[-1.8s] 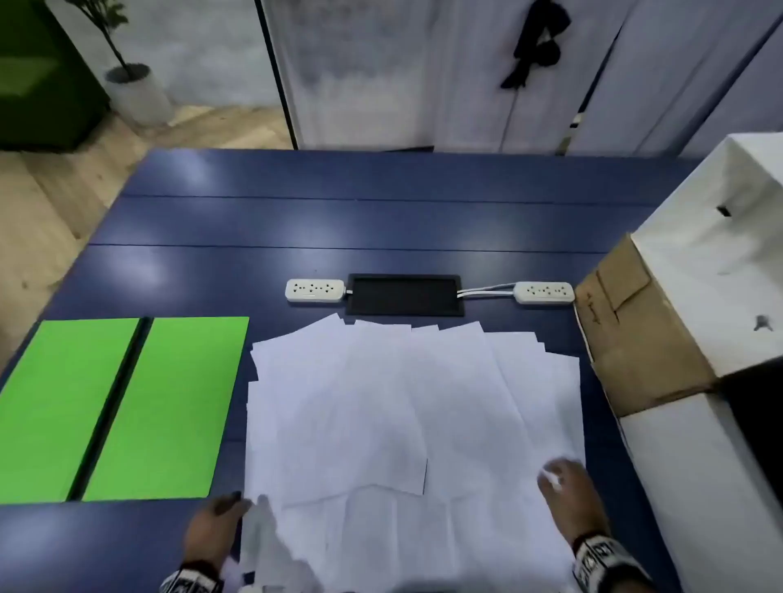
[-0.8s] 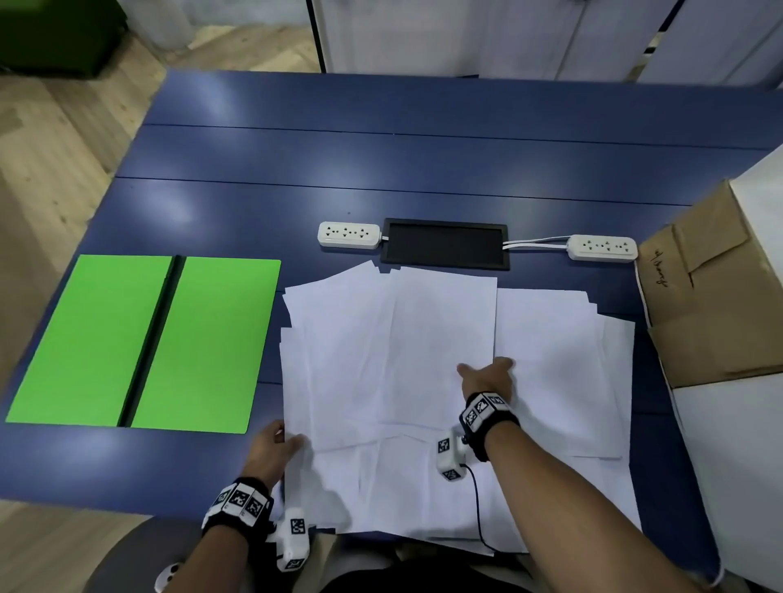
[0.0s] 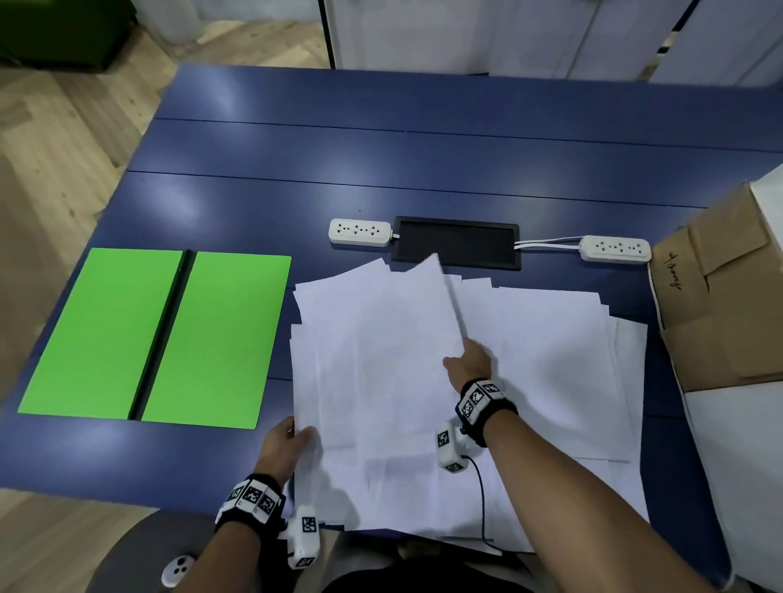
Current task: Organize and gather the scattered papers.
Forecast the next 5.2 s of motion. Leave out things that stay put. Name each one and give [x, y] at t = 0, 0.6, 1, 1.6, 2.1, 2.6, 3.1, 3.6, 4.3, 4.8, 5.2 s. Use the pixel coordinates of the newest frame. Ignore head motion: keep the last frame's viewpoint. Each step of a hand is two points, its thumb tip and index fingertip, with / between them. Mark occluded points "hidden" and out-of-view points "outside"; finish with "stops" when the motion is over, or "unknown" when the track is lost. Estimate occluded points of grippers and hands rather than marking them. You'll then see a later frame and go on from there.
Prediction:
stack of white paper sheets: [434, 397] [427, 398] [425, 406] [447, 407] stops
left hand: [309, 432]/[312, 431] [308, 417]/[314, 427] [317, 418]/[317, 423] [319, 444]/[313, 430] stops
right hand: [450, 362]/[450, 353] [408, 374]/[408, 365] [418, 417]/[412, 396] [549, 401]/[582, 380] [532, 418]/[594, 404] [492, 414]/[532, 407] [521, 414]/[525, 407] [577, 424]/[587, 417] [589, 418]/[598, 411] [601, 417]/[615, 405] [601, 413]/[632, 407]

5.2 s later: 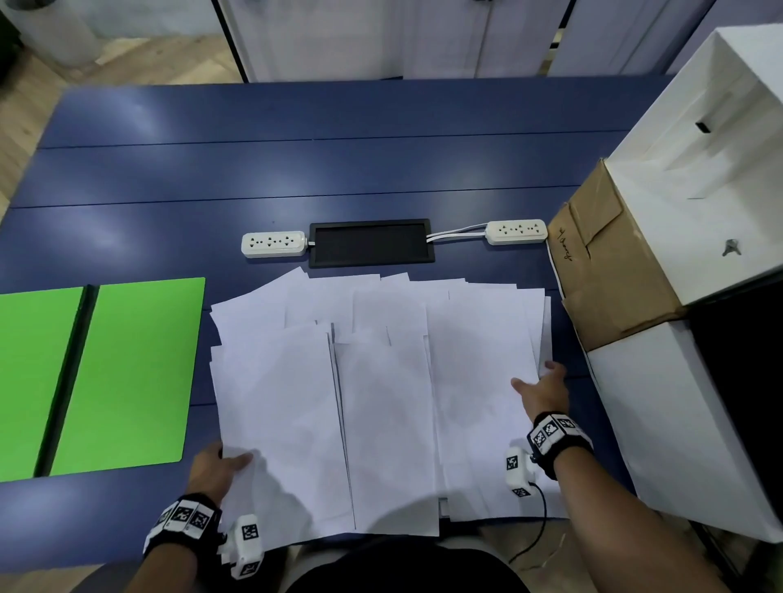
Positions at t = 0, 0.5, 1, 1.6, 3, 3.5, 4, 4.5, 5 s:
stack of white paper sheets: [379, 406] [383, 401] [378, 385] [355, 385] [345, 413] [347, 412] [347, 411] [353, 407] [357, 407]
left hand: [247, 460]/[243, 453] [249, 460]/[245, 449] [247, 462]/[245, 449] [252, 462]/[251, 450] [248, 436]/[248, 435] [249, 450]/[246, 441] stops
right hand: [515, 383]/[541, 373] [555, 366]/[564, 357] [592, 309]/[607, 299] [421, 351]/[426, 331] [321, 414]/[330, 380] [406, 409]/[420, 388] [423, 390]/[436, 386] [431, 386]/[445, 382] [483, 354]/[493, 351]

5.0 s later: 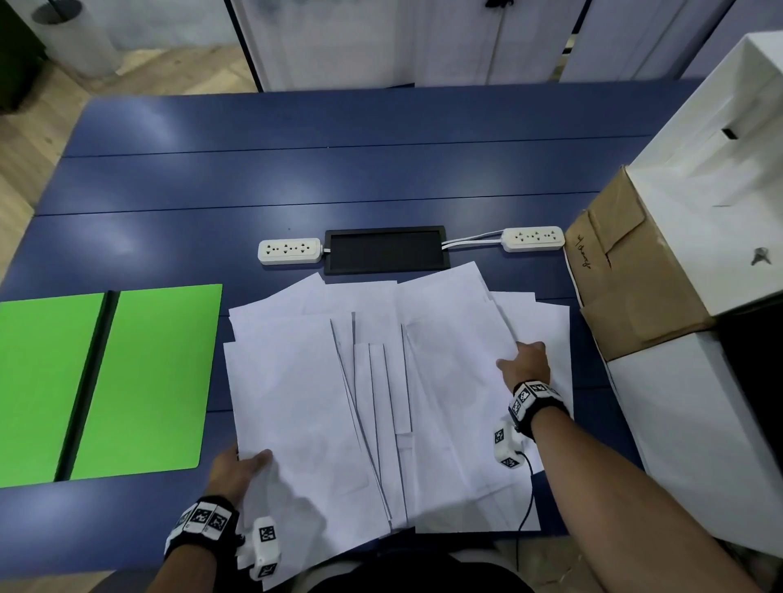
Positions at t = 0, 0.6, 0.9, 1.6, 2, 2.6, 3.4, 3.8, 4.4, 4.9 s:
stack of white paper sheets: [373, 416] [377, 417] [372, 420] [361, 401] [333, 421] [349, 421] [341, 421] [340, 419] [345, 423] [366, 381]
left hand: [266, 458]/[264, 448] [266, 458]/[264, 447] [267, 458]/[264, 451] [271, 441]/[267, 442] [268, 435]/[263, 446] [268, 456]/[261, 448] [269, 456]/[262, 450] [268, 456]/[262, 449] [269, 457]/[261, 454] [275, 454]/[269, 454]
right hand: [501, 363]/[510, 360] [513, 404]/[521, 399] [501, 417]/[510, 407] [455, 362]/[455, 337] [340, 416]/[338, 394] [522, 397]/[570, 398] [448, 376]/[474, 365] [434, 382]/[450, 375] [528, 362]/[525, 351] [463, 343]/[463, 325]

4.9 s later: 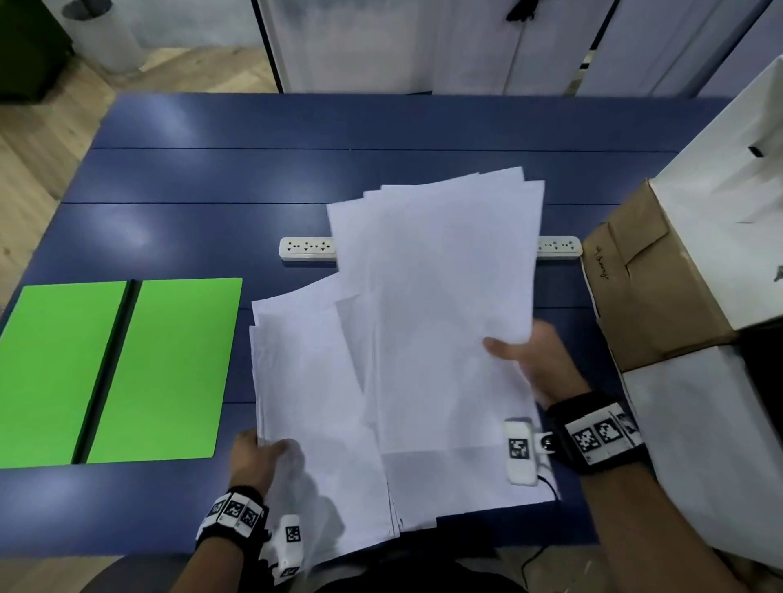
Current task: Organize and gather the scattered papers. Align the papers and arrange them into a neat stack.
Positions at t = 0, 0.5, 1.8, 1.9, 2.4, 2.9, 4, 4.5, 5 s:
stack of white paper sheets: [385, 379] [335, 421] [339, 412] [340, 411] [339, 408] [343, 406] [393, 245] [407, 264] [410, 260]
left hand: [290, 448]/[283, 448] [269, 412]/[268, 424] [306, 418]/[299, 414] [311, 416]/[305, 411] [311, 412]/[300, 404] [318, 410]/[312, 411] [340, 319]/[341, 299] [351, 324]/[347, 302] [360, 321]/[352, 312]
right hand: [487, 345]/[487, 327] [396, 404]/[387, 389] [405, 383]/[401, 391] [402, 384]/[399, 386] [381, 391]/[393, 395] [380, 393]/[389, 390] [438, 301]/[442, 292] [453, 301]/[467, 282] [454, 306]/[461, 280]

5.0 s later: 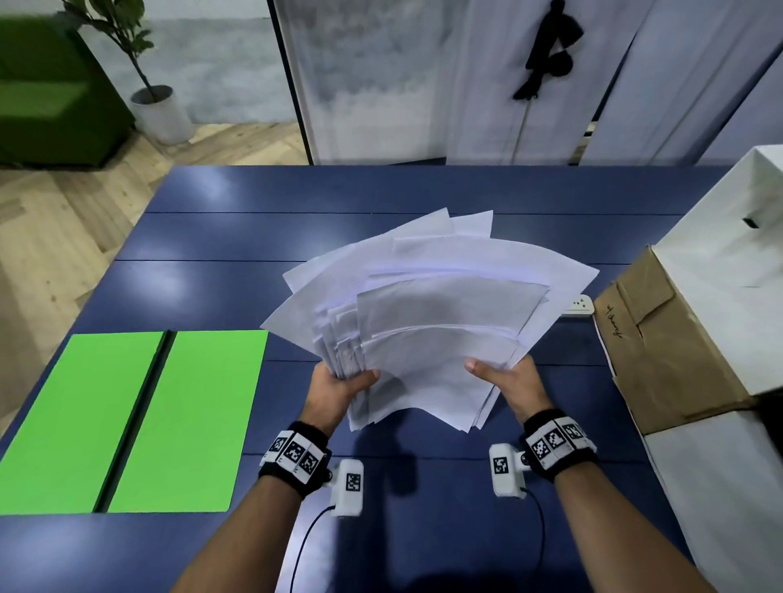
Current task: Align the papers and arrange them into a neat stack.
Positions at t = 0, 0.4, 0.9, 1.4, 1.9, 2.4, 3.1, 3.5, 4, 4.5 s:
stack of white paper sheets: [426, 320] [422, 326] [420, 327] [415, 339] [411, 333] [404, 337] [405, 342] stops
left hand: [378, 377]/[371, 368] [377, 378]/[372, 354] [374, 378]/[369, 350] [372, 385]/[362, 356] [379, 389]/[365, 355] [374, 393]/[366, 362] [374, 392]/[368, 364] [373, 388]/[367, 360] [376, 391]/[374, 365] [382, 392]/[377, 361]
right hand: [468, 365]/[474, 340] [464, 369]/[474, 344] [496, 324]/[493, 314] [493, 314]/[492, 315] [484, 314]/[487, 303] [471, 321]/[483, 306] [489, 305]/[480, 312] [509, 293]/[494, 308] [489, 299]/[485, 301] [479, 291]/[479, 301]

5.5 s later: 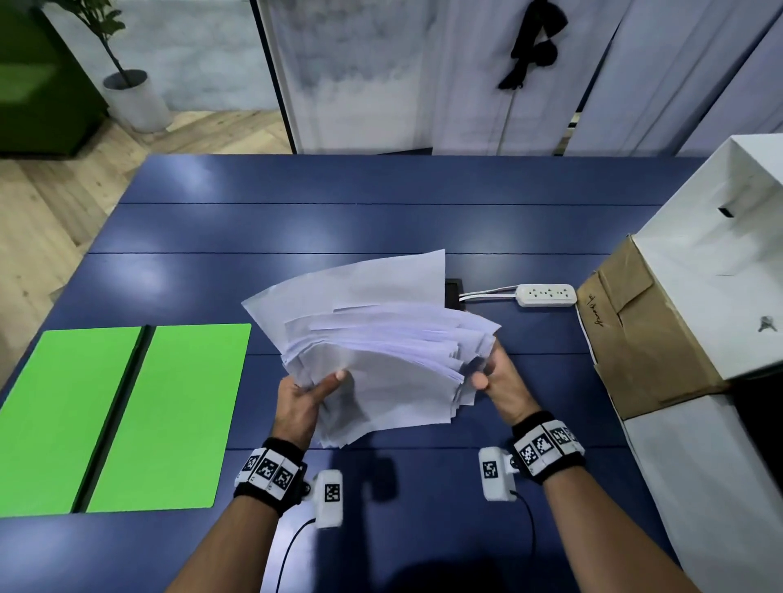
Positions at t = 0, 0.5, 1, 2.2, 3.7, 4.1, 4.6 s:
stack of white paper sheets: [377, 347] [373, 358] [394, 344] [395, 374] [397, 369] [398, 358] [398, 365]
left hand: [341, 376]/[343, 372] [349, 392]/[346, 381] [360, 384]/[361, 370] [344, 365]/[341, 350] [323, 347]/[344, 353] [351, 358]/[355, 348] [358, 371]/[351, 356]
right hand: [450, 377]/[460, 325] [440, 378]/[455, 332] [437, 343]/[443, 340] [435, 358]/[443, 346] [474, 318]/[465, 340] [432, 333]/[455, 313] [436, 358]/[454, 345]

